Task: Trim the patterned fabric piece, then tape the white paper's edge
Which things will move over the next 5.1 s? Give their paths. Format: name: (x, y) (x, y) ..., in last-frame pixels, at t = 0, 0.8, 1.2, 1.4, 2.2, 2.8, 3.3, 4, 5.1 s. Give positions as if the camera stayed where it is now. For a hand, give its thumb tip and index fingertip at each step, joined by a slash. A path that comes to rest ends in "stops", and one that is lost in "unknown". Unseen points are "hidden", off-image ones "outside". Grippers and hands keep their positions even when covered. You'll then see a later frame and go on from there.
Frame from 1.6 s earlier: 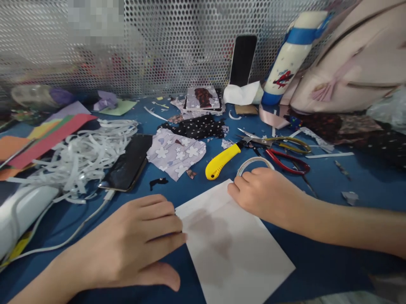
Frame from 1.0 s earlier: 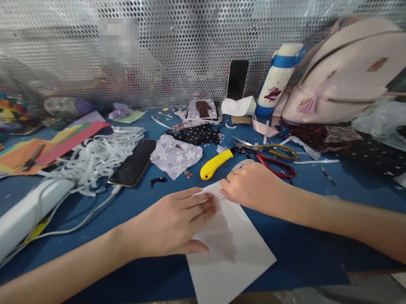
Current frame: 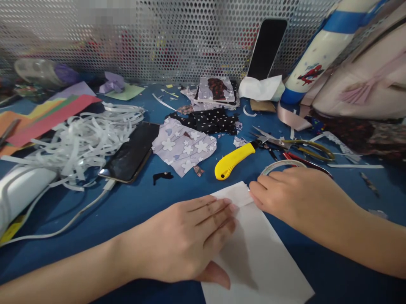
yellow utility knife: (237, 159) (237, 159) (237, 159) (237, 159) (273, 130) (398, 176) outside (386, 268) (359, 286)
roll of thin white tape: (283, 172) (282, 171) (281, 172) (273, 183) (280, 190) stops
left hand: (231, 278)/(235, 224) (233, 289)/(236, 224) (234, 283)/(236, 223) (234, 282)/(237, 225) outside/(245, 241) (259, 272)/(259, 218) (256, 275)/(255, 215) (257, 274)/(254, 216) (258, 273)/(253, 218)
right hand: (270, 188)/(269, 200) (272, 190)/(265, 197) (266, 189)/(266, 196) (264, 198)/(270, 197) (266, 145)/(259, 133) (321, 173)/(309, 170) (325, 215)/(318, 210) (296, 231)/(313, 234) (292, 228)/(301, 248)

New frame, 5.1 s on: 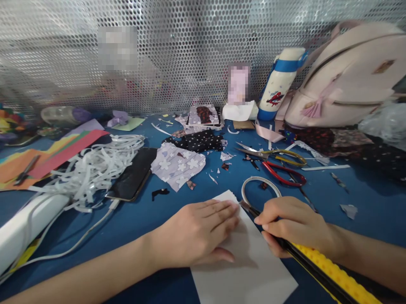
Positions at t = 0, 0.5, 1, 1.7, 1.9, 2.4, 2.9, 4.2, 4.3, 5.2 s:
yellow utility knife: (312, 263) (305, 278) (311, 279) (309, 269) (309, 268) (312, 252) (313, 237) (311, 259) (313, 260) (331, 235)
left hand: (240, 267)/(238, 222) (239, 265)/(239, 220) (240, 262)/(239, 221) (239, 260)/(239, 220) stops
right hand: (266, 225)/(271, 240) (261, 236)/(272, 252) (263, 238)/(272, 252) (266, 230)/(270, 246) (266, 228)/(267, 242) (268, 220)/(275, 236) (266, 215)/(272, 224) (264, 223)/(272, 240) (264, 224)/(273, 240) (267, 210)/(277, 221)

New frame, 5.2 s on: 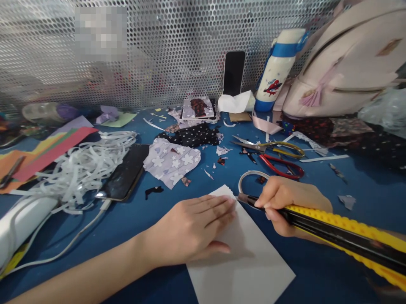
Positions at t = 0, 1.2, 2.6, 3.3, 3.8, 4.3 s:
yellow utility knife: (330, 231) (318, 260) (324, 227) (325, 214) stops
right hand: (263, 206)/(273, 217) (259, 215)/(272, 233) (263, 200)/(271, 211) (268, 197)/(276, 206) (270, 200)/(271, 209) (257, 199)/(255, 197)

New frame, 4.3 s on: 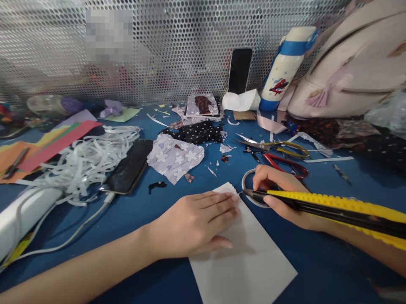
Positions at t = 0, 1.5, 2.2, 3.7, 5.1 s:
yellow utility knife: (330, 210) (313, 240) (318, 224) (242, 153) (242, 153)
roll of thin white tape: (261, 187) (261, 187) (261, 187) (272, 199) (315, 212)
white paper sheet: (239, 247) (239, 247) (239, 247) (239, 247) (250, 236)
left hand: (237, 250)/(239, 213) (236, 245)/(239, 212) (234, 244)/(240, 211) (186, 279)/(197, 206) (208, 223)/(219, 190)
right hand: (261, 197)/(260, 194) (260, 205)/(249, 201) (260, 193)/(257, 192) (277, 220)/(278, 213) (304, 180)/(294, 178)

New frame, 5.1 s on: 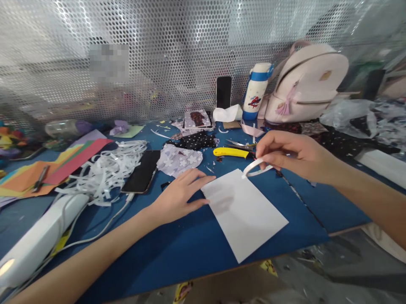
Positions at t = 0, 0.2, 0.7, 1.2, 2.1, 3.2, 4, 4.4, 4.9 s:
roll of thin white tape: (259, 167) (234, 176) (214, 188) (215, 189) (219, 189) (216, 188) (219, 189) (236, 174) (254, 159)
left hand: (211, 202)/(216, 179) (200, 200)/(207, 192) (199, 209)/(203, 199) (199, 212)/(203, 199) (199, 213)/(203, 199) (202, 226)/(206, 204) (204, 224)/(208, 203) (204, 218)/(207, 203) (204, 213)/(208, 202)
right hand: (260, 158)/(257, 159) (231, 175)/(229, 175) (207, 196)/(204, 196) (208, 193)/(206, 194) (211, 196)/(209, 196) (214, 195)/(217, 199) (221, 198)/(224, 207) unknown

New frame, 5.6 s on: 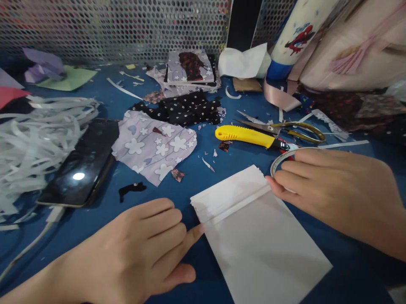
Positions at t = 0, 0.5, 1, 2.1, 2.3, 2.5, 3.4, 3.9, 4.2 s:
roll of thin white tape: (291, 163) (294, 161) (293, 157) (295, 156) (297, 156) (300, 154) stops
left hand: (191, 259)/(202, 233) (189, 258)/(202, 232) (189, 257)/(201, 232) (213, 267)/(220, 221) (221, 274)/(229, 217) (219, 273)/(232, 213) (223, 286)/(231, 215) stops
right hand: (274, 179)/(291, 191) (273, 178)/(288, 190) (277, 173)/(285, 188) (275, 172)/(285, 188) (274, 173)/(283, 188) (274, 172)/(285, 187) (278, 173)/(284, 187) (279, 173)/(284, 188) (283, 172)/(284, 186)

